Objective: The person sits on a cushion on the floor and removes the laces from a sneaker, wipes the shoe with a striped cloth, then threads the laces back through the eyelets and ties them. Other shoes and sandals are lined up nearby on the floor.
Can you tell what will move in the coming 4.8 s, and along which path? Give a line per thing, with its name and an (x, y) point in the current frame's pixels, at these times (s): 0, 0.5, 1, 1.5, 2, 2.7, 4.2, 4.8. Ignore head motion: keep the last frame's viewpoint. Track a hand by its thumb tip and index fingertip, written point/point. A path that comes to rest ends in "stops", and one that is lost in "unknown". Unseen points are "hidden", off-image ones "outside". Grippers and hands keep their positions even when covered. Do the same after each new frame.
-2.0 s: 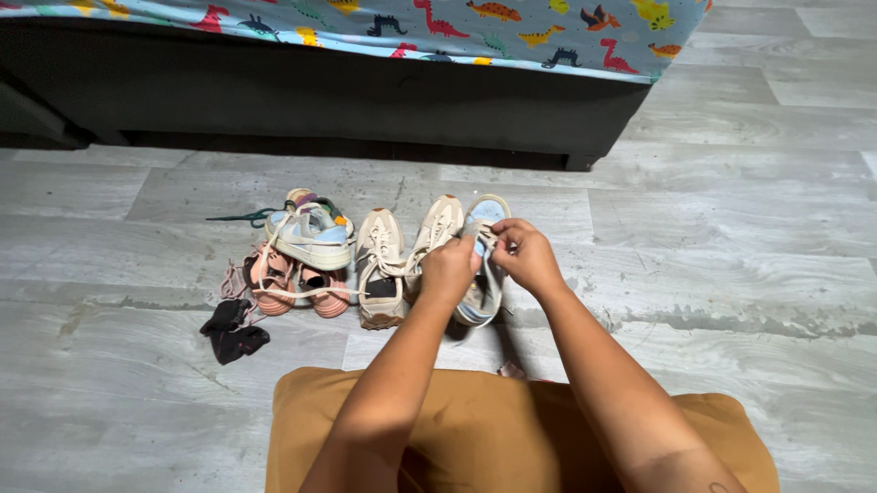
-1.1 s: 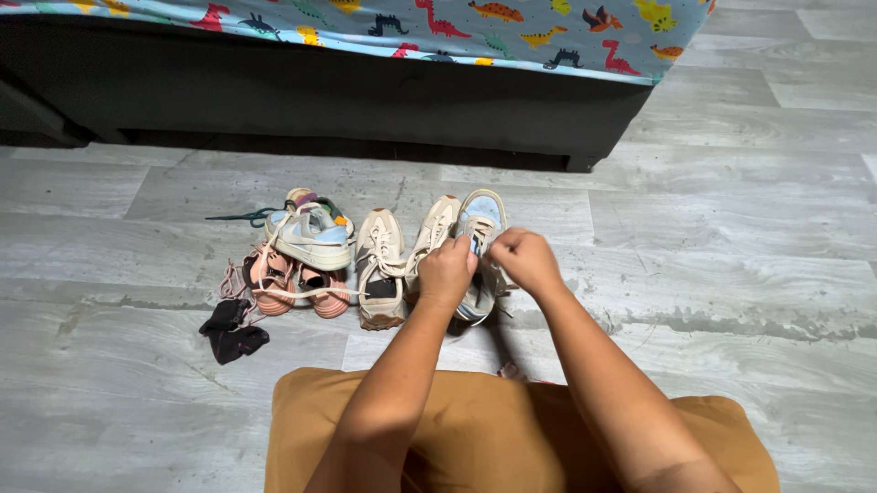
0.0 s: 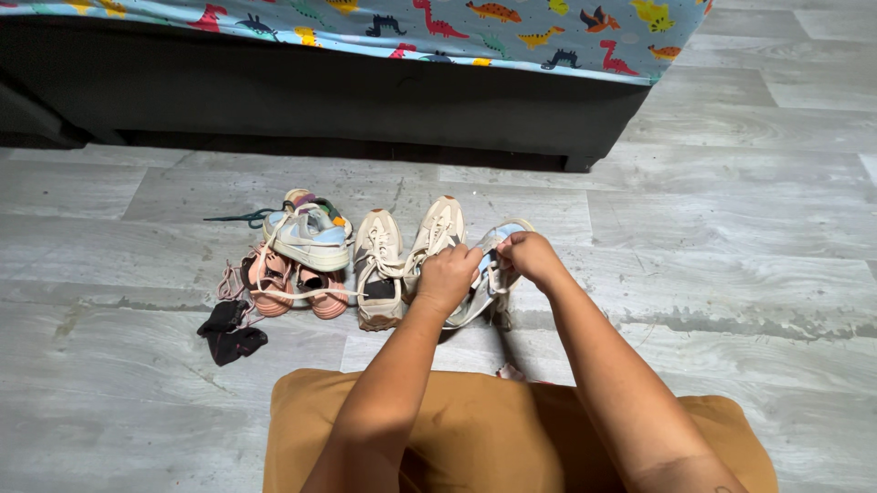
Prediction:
light blue and white sneaker: (486, 274) (483, 258) (486, 276) (486, 288) (486, 280) (499, 282) (501, 286) (514, 301)
left hand: (479, 269)/(473, 260) (463, 247)/(458, 248) (479, 258)/(474, 257) (480, 278)/(475, 270) (475, 268)/(472, 256) (489, 283)/(488, 270) (482, 289)/(495, 276) (502, 294)/(509, 291)
right hand: (498, 245)/(501, 256) (515, 245)/(498, 238) (494, 265)/(494, 256) (500, 252)/(499, 259) (512, 226)/(504, 228) (517, 226)/(521, 222) (541, 229)/(547, 206) (515, 288)/(516, 281)

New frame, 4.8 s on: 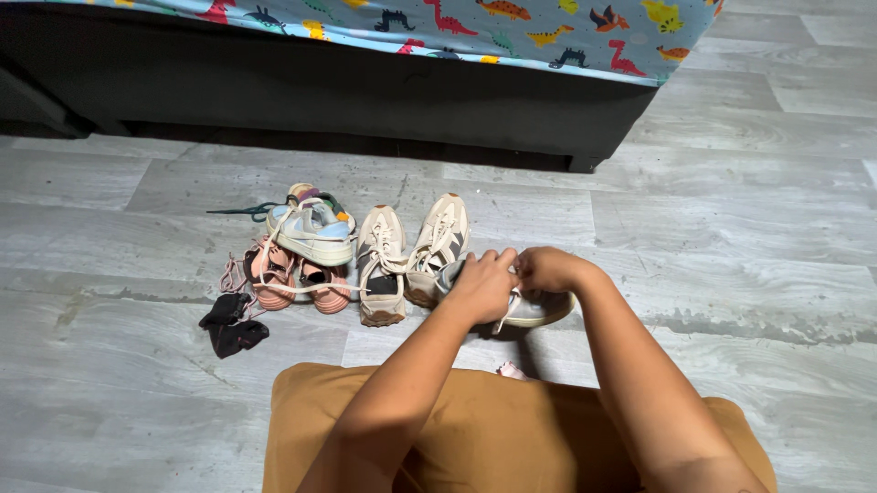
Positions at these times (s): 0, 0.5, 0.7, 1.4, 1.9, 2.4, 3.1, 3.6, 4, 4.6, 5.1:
light blue and white sneaker: (518, 301) (517, 286) (519, 282) (502, 215) (505, 203) (513, 223) (525, 254) (525, 249) (517, 268) (467, 286) (471, 291)
red and white striped cloth: (511, 370) (511, 370) (511, 370) (511, 370) (511, 370) (511, 370) (500, 361) (539, 329) (573, 276) (471, 254) (481, 252)
left hand: (506, 294)/(514, 291) (498, 285)/(508, 279) (499, 281)/(508, 275) (503, 248)/(498, 240) (505, 234)/(501, 219) (558, 268)/(561, 235) (500, 295)/(505, 285) (526, 293)/(537, 270) (505, 287)/(504, 284) (447, 234)/(451, 234) (461, 244)/(461, 254)
right hand: (519, 288)/(520, 281) (562, 219)/(557, 220) (536, 240)/(541, 225) (527, 237)/(540, 237) (487, 271)/(519, 246) (513, 263)/(509, 267) (496, 375)/(512, 376) (545, 303)/(547, 309) (599, 246)/(586, 245) (471, 279)/(466, 257) (486, 281)/(480, 261)

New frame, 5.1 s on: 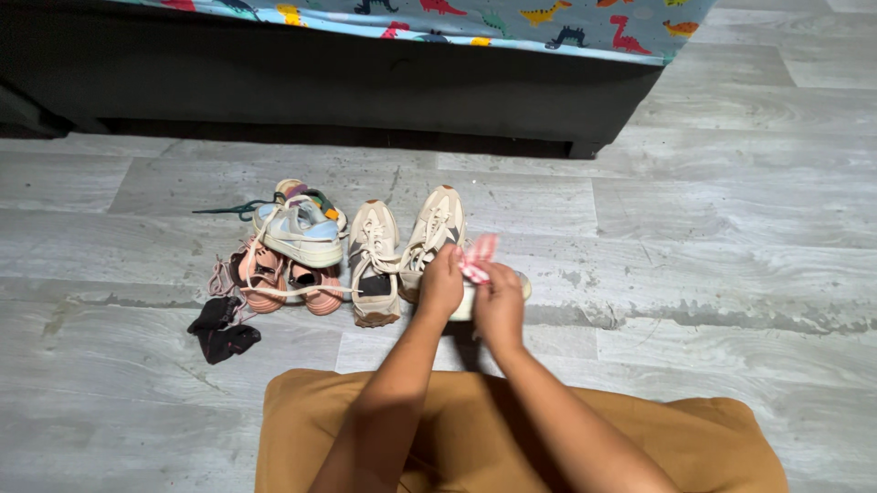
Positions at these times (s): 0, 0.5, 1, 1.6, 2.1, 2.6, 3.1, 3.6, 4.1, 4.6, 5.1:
light blue and white sneaker: (469, 296) (472, 298) (479, 318) (485, 308) (480, 308) (483, 310) (501, 292) (480, 256) (475, 239) (471, 219) (474, 234)
red and white striped cloth: (477, 260) (520, 277) (486, 299) (598, 243) (521, 266) (525, 316) (573, 286) (542, 244) (532, 243) (550, 219) (542, 206)
left hand: (457, 248)/(458, 257) (458, 256)/(453, 271) (482, 325)/(467, 314) (477, 327)/(459, 315) (474, 291)/(469, 304) (481, 289)/(475, 300) (496, 284)/(496, 283) (496, 243)/(499, 248) (475, 236)/(478, 229) (472, 213)/(476, 209) (484, 224)/(486, 228)
right hand: (484, 286)/(477, 266) (531, 288)/(517, 279) (499, 308)/(489, 290) (593, 248)/(606, 231) (520, 296)/(513, 283) (528, 321)/(533, 309) (572, 264)/(596, 250) (520, 259)/(520, 241) (521, 258)/(521, 246) (562, 211)/(571, 188) (524, 222)/(526, 219)

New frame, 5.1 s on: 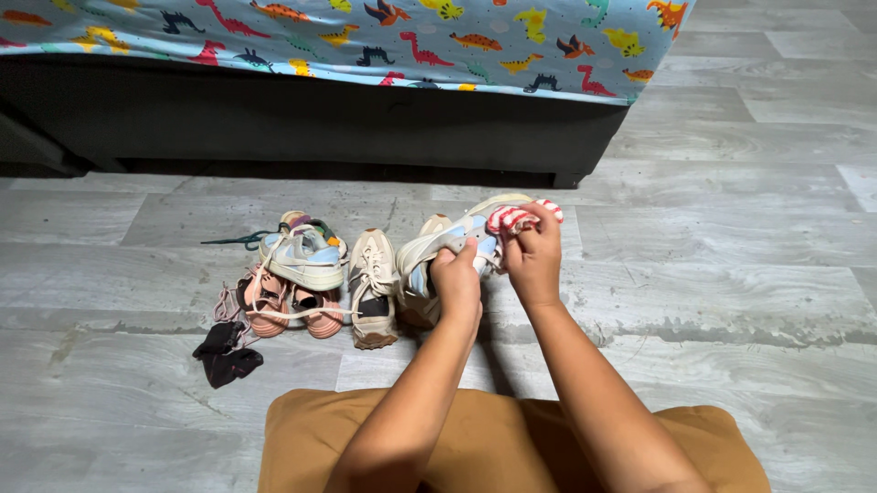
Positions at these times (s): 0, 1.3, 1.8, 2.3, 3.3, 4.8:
light blue and white sneaker: (462, 246) (455, 258) (469, 251) (464, 253) (477, 264) (478, 267)
red and white striped cloth: (521, 216) (509, 236) (555, 244) (535, 227) (534, 214) (511, 225)
left hand: (471, 237)/(473, 241) (486, 264)/(487, 254) (489, 269)/(493, 258) (489, 272)/(491, 254) (467, 254)/(472, 244) (503, 277)/(508, 274)
right hand: (507, 234)/(508, 231) (513, 234)/(517, 215) (576, 218)/(577, 206) (548, 226)/(547, 209) (537, 221)/(544, 197) (514, 249)/(513, 227)

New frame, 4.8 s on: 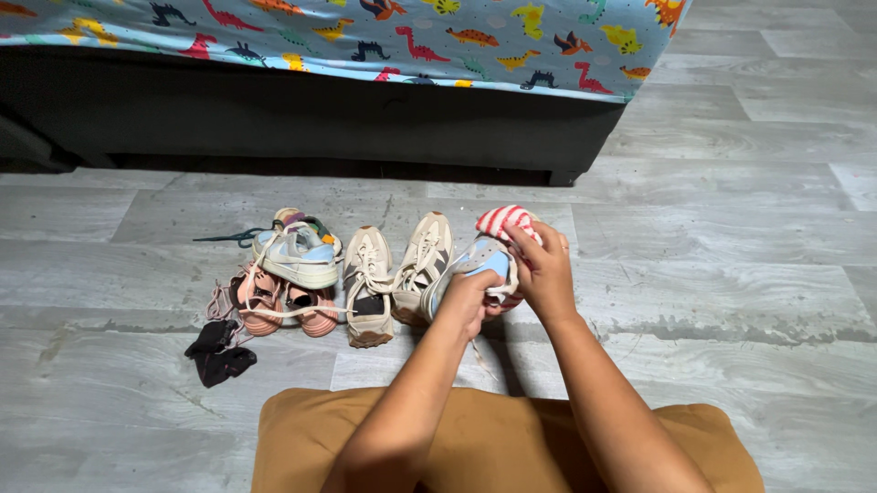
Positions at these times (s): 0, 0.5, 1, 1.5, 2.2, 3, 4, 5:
light blue and white sneaker: (474, 267) (479, 256) (457, 250) (446, 234) (475, 243) (476, 236) (468, 259) (471, 229)
red and white striped cloth: (507, 225) (518, 243) (494, 201) (507, 250) (470, 208) (507, 202) (516, 202) (502, 343)
left hand: (499, 277)/(504, 274) (479, 266)/(479, 263) (481, 253)/(483, 254) (497, 271)/(477, 274) (507, 297)/(508, 253) (492, 293)/(481, 289) (444, 247)/(464, 251) (426, 245)/(452, 239)
right hand: (510, 249)/(509, 227) (518, 243)/(521, 238) (505, 229)/(501, 206) (521, 251)/(519, 233) (483, 227)/(482, 208) (518, 215)/(524, 192) (524, 227)/(521, 204) (513, 312)/(494, 292)

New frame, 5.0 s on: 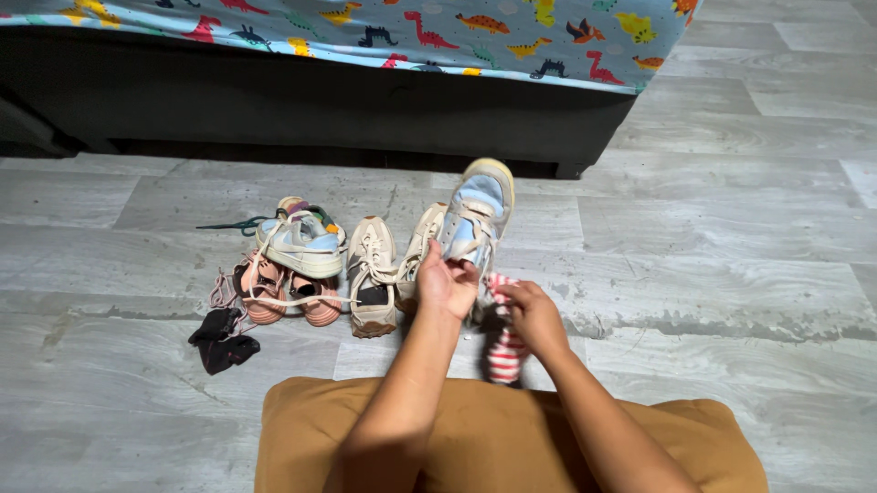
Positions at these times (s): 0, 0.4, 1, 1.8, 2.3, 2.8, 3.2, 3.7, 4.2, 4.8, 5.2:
light blue and white sneaker: (476, 222) (474, 217) (460, 224) (476, 225) (480, 255) (493, 261) (487, 296) (480, 307) (483, 308) (479, 306) (477, 302)
red and white striped cloth: (506, 336) (510, 282) (531, 273) (496, 280) (584, 334) stops
left hand: (430, 237)/(457, 231) (433, 237)/(461, 225) (426, 241)/(448, 227) (429, 246)/(456, 235) (443, 269)/(468, 259) (494, 271)/(498, 269) (460, 261)/(460, 260) (475, 294)/(464, 285) (470, 252)/(475, 254) (419, 256)/(410, 239) (473, 275)/(475, 268)
right hand: (516, 305)/(497, 285) (525, 256)/(528, 230) (545, 248)/(548, 227) (505, 294)/(496, 273) (495, 320)/(505, 305) (497, 310)/(505, 318) (505, 313)/(516, 321) (481, 340)/(509, 352) (472, 305)/(468, 307) (516, 280)/(509, 274) (498, 285)/(489, 265)

